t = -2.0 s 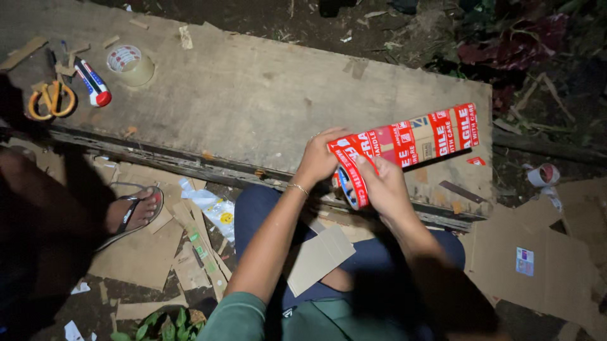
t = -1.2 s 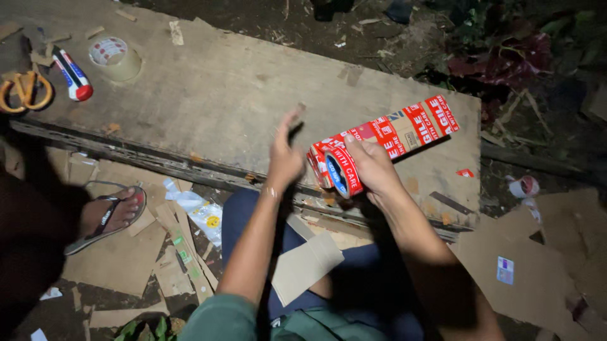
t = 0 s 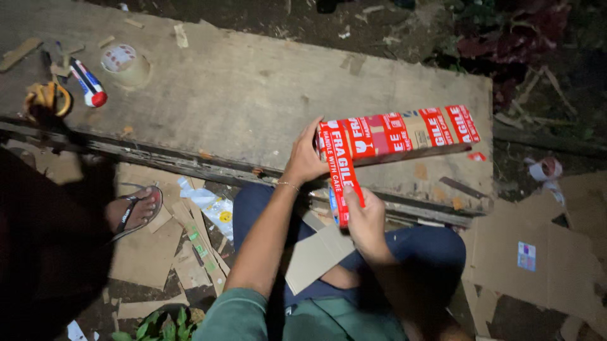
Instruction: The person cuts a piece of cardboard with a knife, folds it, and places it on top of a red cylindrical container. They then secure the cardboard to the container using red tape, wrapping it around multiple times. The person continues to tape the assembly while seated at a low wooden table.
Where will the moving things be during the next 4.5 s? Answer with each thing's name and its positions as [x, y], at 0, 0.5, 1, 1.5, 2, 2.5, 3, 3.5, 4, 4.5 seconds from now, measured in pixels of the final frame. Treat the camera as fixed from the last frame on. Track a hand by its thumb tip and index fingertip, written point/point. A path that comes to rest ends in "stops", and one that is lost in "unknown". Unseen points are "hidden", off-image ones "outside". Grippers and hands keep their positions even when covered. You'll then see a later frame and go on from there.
long cardboard package wrapped in red fragile tape: [398, 134] [405, 146] [407, 139] [388, 118] [397, 122] [399, 121] [403, 119] [408, 115] stops
roll of red fragile tape: [344, 206] [350, 204] [350, 179] [331, 136] [337, 143] [344, 203] [342, 200] [349, 200] [362, 199] [359, 192]
thin metal cutter blade: [463, 188] [463, 188] [463, 188] [463, 188] [463, 188] [463, 188] [463, 188] [463, 188] [466, 174] [383, 143]
left hand: [341, 160]/[320, 115] [345, 161]/[327, 119] [344, 144]/[348, 129] [311, 141]/[324, 99] [347, 148]/[321, 112] [356, 153]/[326, 116] [348, 153]/[362, 132] [343, 180]/[334, 174] [356, 176]/[357, 167] [353, 172]/[358, 167]
right hand: [349, 186]/[342, 195] [351, 193]/[345, 199] [356, 156]/[345, 166] [344, 110]/[332, 125] [361, 136]/[355, 142] [354, 186]/[351, 196] [346, 186]/[344, 190] [355, 181]/[353, 186] [472, 182]/[479, 176] [411, 161]/[396, 145]

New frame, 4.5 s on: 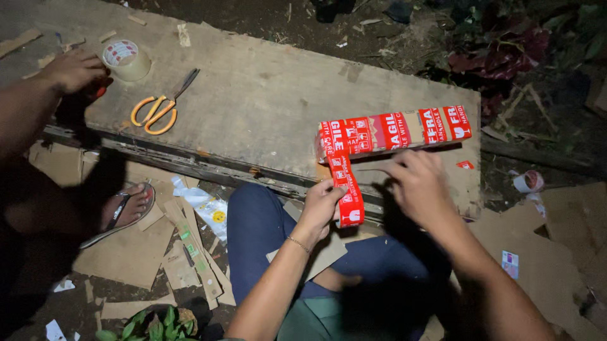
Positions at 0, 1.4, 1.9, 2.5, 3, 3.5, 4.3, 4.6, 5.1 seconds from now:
long cardboard package wrapped in red fragile tape: [394, 133] [393, 125] [394, 127] [409, 127] stops
roll of red fragile tape: [349, 208] [336, 231] [250, 110] [254, 117] stops
thin metal cutter blade: [373, 165] hidden [432, 179] stops
left hand: [344, 189]/[349, 184] [345, 213]/[351, 217] [272, 116]/[279, 95] [341, 62]/[340, 57] [404, 67]/[396, 53] outside/[561, 315] [551, 322]/[545, 315] [495, 289]/[485, 285] [464, 289]/[448, 282]
right hand: [397, 183]/[384, 167] [326, 168]/[316, 119] [329, 168]/[317, 118] outside [427, 117]/[441, 85] [385, 93]/[381, 67] [356, 139]/[367, 77] [375, 310]/[268, 200] [378, 317]/[338, 314]

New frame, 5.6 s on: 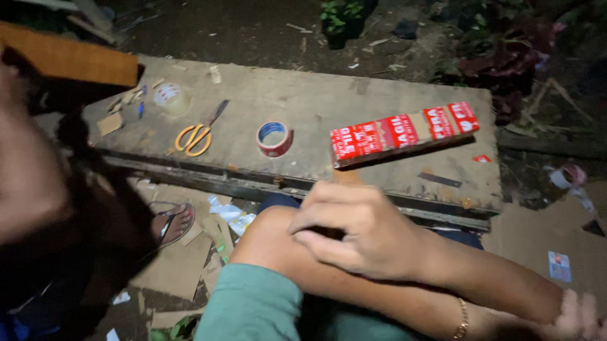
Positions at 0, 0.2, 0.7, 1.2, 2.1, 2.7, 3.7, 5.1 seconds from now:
long cardboard package wrapped in red fragile tape: [404, 134] [404, 134] [404, 134] [404, 134] [402, 120] [401, 123] [381, 116] [386, 179]
left hand: [522, 302]/[498, 283] outside [463, 267]/[449, 227] [419, 268]/[416, 258] [346, 137]/[331, 123] [335, 109]/[330, 112] [347, 155]/[390, 171] [290, 215]/[289, 210]
right hand: [302, 242]/[294, 230] [287, 235]/[287, 223] [322, 197]/[317, 181] [277, 305]/[257, 285] [351, 166]/[348, 117] [448, 129]/[451, 117] [384, 149]/[387, 128] [335, 171]/[334, 155]

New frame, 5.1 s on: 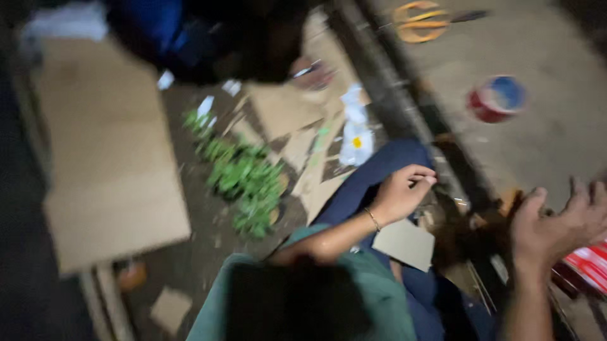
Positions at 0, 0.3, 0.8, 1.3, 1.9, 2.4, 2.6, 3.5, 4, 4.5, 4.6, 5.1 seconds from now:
left hand: [430, 181]/[431, 176] [289, 205]/[290, 200] [291, 231]/[285, 226] [298, 238]/[298, 232] [289, 225]/[291, 222] [294, 231]/[283, 220] [293, 231]/[287, 221] [295, 230]/[295, 220] stops
right hand: [531, 198]/[560, 186] [310, 181]/[312, 162] [298, 207]/[302, 188] [311, 220]/[312, 202] [316, 224]/[311, 213] [315, 233]/[312, 211] [315, 231]/[316, 218] stops

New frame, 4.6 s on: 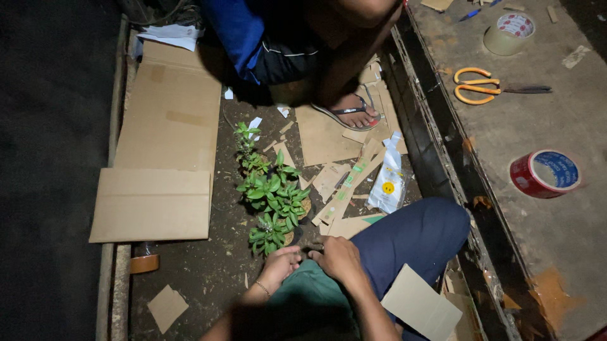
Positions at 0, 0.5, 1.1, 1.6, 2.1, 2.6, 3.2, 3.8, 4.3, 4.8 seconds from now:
left hand: [297, 255]/[300, 247] [296, 255]/[299, 246] [297, 256]/[300, 247] [294, 256]/[290, 245] [294, 250]/[298, 243] [296, 248]/[302, 241] [298, 246]/[304, 241] [308, 245]/[311, 240] [407, 322]/[434, 289] [417, 331]/[412, 339]
right hand: [311, 255]/[315, 243] [310, 254]/[313, 242] [311, 255]/[315, 241] [311, 255]/[314, 226] [311, 254]/[316, 222] [312, 253]/[315, 222] [312, 253]/[317, 225] [318, 248]/[325, 246] outside outside

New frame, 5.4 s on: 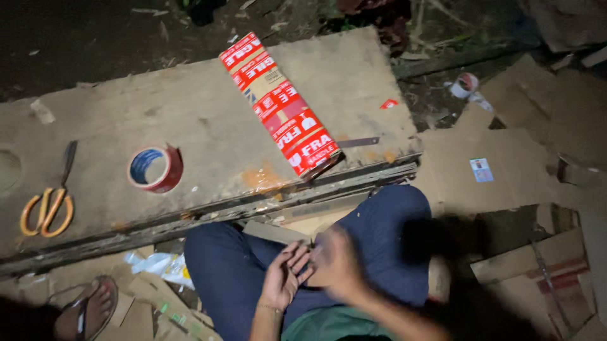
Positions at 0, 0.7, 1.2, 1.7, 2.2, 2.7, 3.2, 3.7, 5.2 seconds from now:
left hand: [290, 248]/[303, 240] [326, 251]/[336, 255] [335, 262]/[336, 257] [365, 264]/[368, 254] [353, 248]/[360, 242] [256, 157]/[245, 145] [259, 157]/[245, 144] [256, 154]/[244, 142] [250, 147]/[239, 137]
right hand: [316, 262]/[319, 241] [266, 319]/[262, 310] [293, 278]/[296, 275] [312, 252]/[320, 255] [304, 250]/[307, 246] [394, 118]/[387, 103] [403, 111]/[422, 100] [399, 106]/[393, 86] [383, 93]/[383, 90]

